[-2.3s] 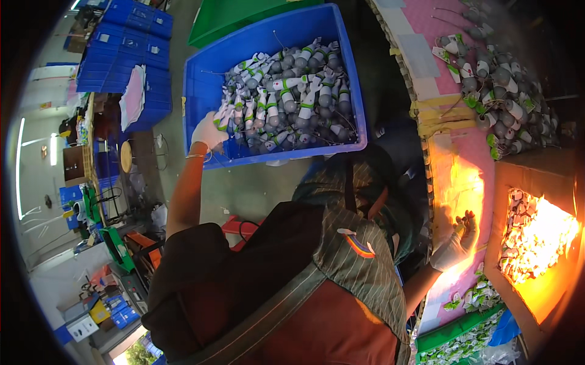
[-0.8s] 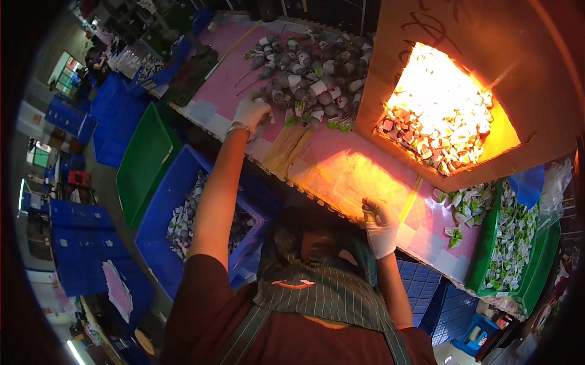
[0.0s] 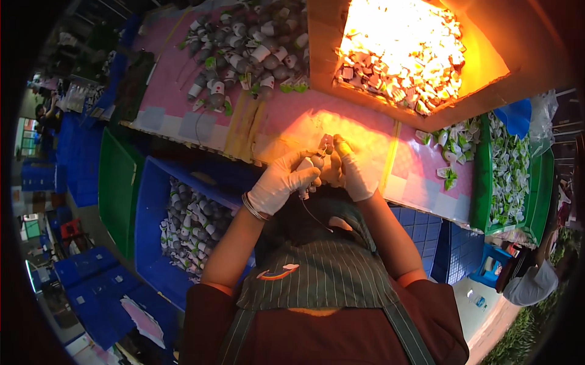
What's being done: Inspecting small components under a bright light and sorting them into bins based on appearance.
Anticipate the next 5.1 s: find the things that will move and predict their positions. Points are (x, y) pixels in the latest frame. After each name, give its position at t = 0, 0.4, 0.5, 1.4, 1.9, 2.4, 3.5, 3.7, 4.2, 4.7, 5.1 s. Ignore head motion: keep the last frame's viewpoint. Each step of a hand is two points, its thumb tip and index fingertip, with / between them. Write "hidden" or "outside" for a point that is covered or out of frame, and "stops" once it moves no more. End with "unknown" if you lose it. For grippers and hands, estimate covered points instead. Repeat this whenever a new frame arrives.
gray and white corded toy body: (310, 168) (309, 169) (308, 169) (303, 161) (304, 167) (316, 166) (308, 162) (311, 162) (324, 159) stops
white plastic toy head piece: hidden hidden hidden hidden hidden hidden hidden (355, 122) (348, 138) (343, 132) (338, 126)
left hand: (317, 171)/(319, 155) (321, 173)/(310, 148) (322, 175)/(309, 148) (312, 167)/(310, 150) (318, 173)/(311, 163) (320, 176)/(318, 162) (322, 165)/(318, 157) (326, 167)/(323, 157) (340, 168)/(333, 154) (333, 169)/(326, 159) (333, 168)/(328, 149)
right hand: (337, 141)/(326, 149) (332, 152)/(327, 156) (331, 152)/(327, 155) (327, 156)/(318, 162) (321, 155)/(322, 144) (329, 164)/(328, 150) (387, 42)/(389, 34) (357, 117)/(353, 107) (338, 145)/(337, 132) (375, 142)/(378, 133) (388, 144)/(391, 137)

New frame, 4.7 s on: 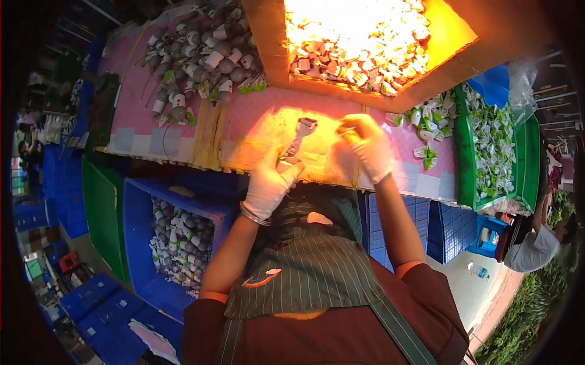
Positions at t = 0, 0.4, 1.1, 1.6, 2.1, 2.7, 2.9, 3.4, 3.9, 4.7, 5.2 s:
gray and white corded toy body: (288, 157) (286, 157) (280, 159) (288, 169) (284, 167) (267, 154) (262, 136) stops
gray and white corded toy body: (179, 107) (179, 107) (179, 107) (179, 107) (179, 107) (179, 107) (179, 107) (172, 99) (257, 166) (274, 171) (274, 160)
white plastic toy head piece: (306, 126) (300, 120) (298, 124) (312, 143) (297, 132) (281, 121) (271, 105) stops
white and green shell cover: hidden hidden (297, 158) (295, 164) (291, 164) (271, 145) (264, 126) stops
left hand: (302, 165)/(294, 156) (302, 164)/(295, 145) (296, 165)/(287, 142) (304, 175)/(298, 156) (287, 174)/(286, 161) (285, 150)/(282, 149) (277, 133)/(264, 120) (181, 101)/(173, 94) (257, 150)/(269, 147) (289, 176)/(281, 142) (285, 164)/(277, 143)
right hand: (344, 130)/(346, 121) (358, 131)/(361, 123) (294, 160)/(292, 145) (292, 160)/(294, 153) (303, 162)/(300, 172) (311, 141)/(306, 122) (318, 143)/(315, 126) (316, 151)/(313, 135) (298, 138)/(288, 132) (298, 153)/(292, 148) (295, 158)/(290, 158)

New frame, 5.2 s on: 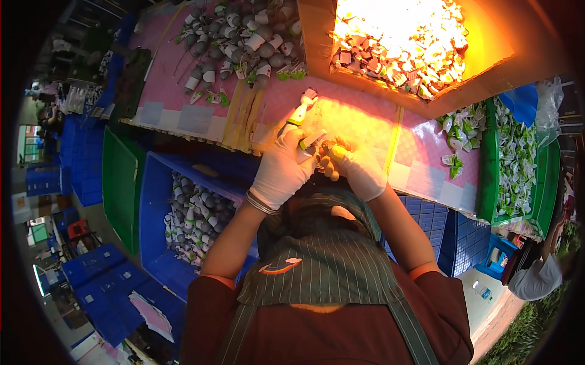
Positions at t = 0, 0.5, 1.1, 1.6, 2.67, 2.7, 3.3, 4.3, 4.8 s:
gray and white corded toy body: (305, 149) (308, 153) (315, 154) (311, 151) (311, 148) (313, 148) (322, 148) (334, 147) (322, 144)
white plastic toy head piece: hidden hidden hidden hidden (340, 123) (339, 124) (349, 122) (355, 114) (343, 107)
white and green shell cover: hidden hidden hidden hidden hidden hidden hidden (428, 132) (340, 139)
left hand: (316, 154)/(310, 132) (318, 164)/(312, 151) (323, 165)/(320, 145) (324, 158)/(320, 143) (326, 153)/(322, 139) (326, 153)/(322, 139) (335, 159)/(332, 143) (344, 154)/(338, 139) (332, 151)/(319, 129)
right hand: (327, 149)/(321, 149) (322, 144)/(326, 134) (326, 153)/(323, 142) (420, 11)/(421, 13) (336, 129)/(337, 111) (335, 131)/(335, 113) (336, 134)/(337, 118) (424, 135)/(425, 126) (335, 148)/(338, 127)

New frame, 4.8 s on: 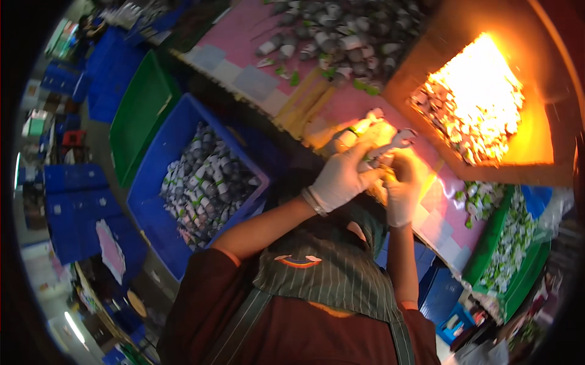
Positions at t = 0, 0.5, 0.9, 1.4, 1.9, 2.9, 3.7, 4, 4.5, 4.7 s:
gray and white corded toy body: (370, 161) (356, 160) (366, 174) (362, 177) (343, 180) (357, 135) stops
gray and white corded toy body: hidden hidden hidden hidden hidden (353, 43) (366, 172) (352, 180) (346, 168) (347, 167)
white plastic toy head piece: (404, 138) (385, 135) (398, 156) (388, 145) (378, 134) (381, 120) stops
white and green shell cover: (386, 163) (370, 162) (374, 171) (369, 179) (362, 159) (364, 130) stops
left hand: (380, 171)/(375, 147) (359, 172)/(360, 148) (374, 186)/(373, 166) (354, 179)/(363, 167) (364, 177)/(356, 190) (360, 45)/(354, 34) (358, 166)/(367, 166) (363, 191)/(365, 172) (356, 174)/(354, 151) (357, 175)/(354, 148)
right hand: (378, 169)/(388, 151) (371, 164)/(370, 151) (371, 172)/(370, 166) (393, 163)/(372, 186) (372, 175)/(372, 164) (385, 170)/(389, 158) (388, 149)/(364, 140) (380, 156)/(368, 152) (369, 163)/(364, 165) (372, 162)/(367, 164)

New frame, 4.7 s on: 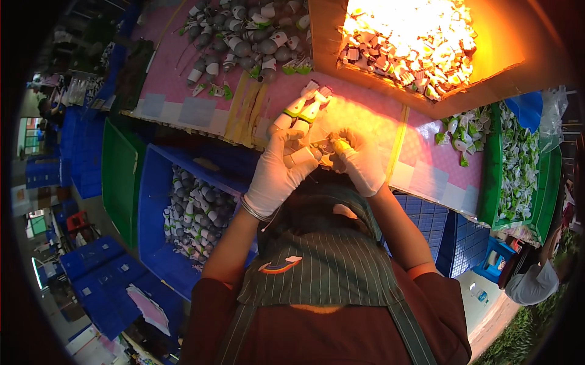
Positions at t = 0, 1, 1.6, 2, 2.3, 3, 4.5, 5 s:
gray and white corded toy body: (304, 156) (306, 151) (319, 152) (302, 139) (331, 144) (309, 134) (336, 145) (323, 147)
white plastic toy head piece: hidden hidden hidden hidden hidden hidden (361, 126) (343, 116)
left hand: (315, 161)/(302, 135) (315, 158)/(307, 139) (328, 162)/(323, 136) (316, 148)/(314, 124) (346, 143)/(340, 109) (328, 129)/(320, 101) (344, 159)/(342, 137) (337, 158)/(332, 144)
right hand: (329, 140)/(327, 144) (327, 148)/(325, 147) (333, 150)/(329, 139) (361, 75)/(360, 63) (362, 5)/outside (400, 80)/(396, 77) (348, 136)/(350, 130) (404, 136)/(407, 127)

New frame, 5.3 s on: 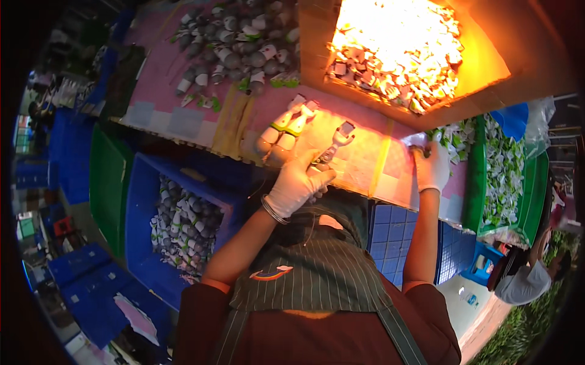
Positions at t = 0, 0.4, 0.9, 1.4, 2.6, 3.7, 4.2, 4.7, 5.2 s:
gray and white corded toy body: (276, 129) (276, 129) (276, 129) (276, 129) (276, 129) (247, 151) (172, 274) hidden hidden
gray and white corded toy body: (291, 134) (291, 134) (291, 134) (291, 134) (291, 134) (252, 156) (175, 271) hidden hidden
gray and white corded toy body: (322, 162) (317, 158) (303, 160) (306, 162) (288, 191) (258, 163) (181, 271) hidden hidden
gray and white corded toy body: (186, 82) (186, 82) (186, 82) (186, 82) (186, 82) (186, 82) (186, 82) (186, 82) (192, 72)
white plastic toy head piece: (297, 103) (297, 103) (297, 103) (297, 103) (297, 103) (251, 133) hidden hidden hidden
white plastic toy head piece: (310, 109) (310, 109) (310, 109) (310, 109) (310, 109) (259, 132) hidden hidden hidden
white plastic toy head piece: (344, 133) (337, 121) (322, 126) (330, 126) hidden (265, 139) hidden hidden hidden
white and green shell cover: (420, 143) (341, 158) (319, 159) (313, 154) (306, 171) (261, 155) hidden hidden hidden
left hand: (332, 170)/(327, 161) (330, 163)/(324, 149) (316, 171)/(310, 149) (318, 167)/(312, 141) (310, 179)/(312, 188) (263, 173)/(246, 157) (182, 267)/(180, 275) (164, 184)/(154, 179) (191, 82)/(189, 79)
right hand: (417, 149)/(427, 149) (346, 154)/(349, 146) (319, 159)/(320, 141) (315, 157)/(311, 144) (321, 170)/(314, 164) (348, 153)/(349, 136) (353, 145)/(350, 130) (335, 153)/(332, 141) (349, 165)/(349, 157)

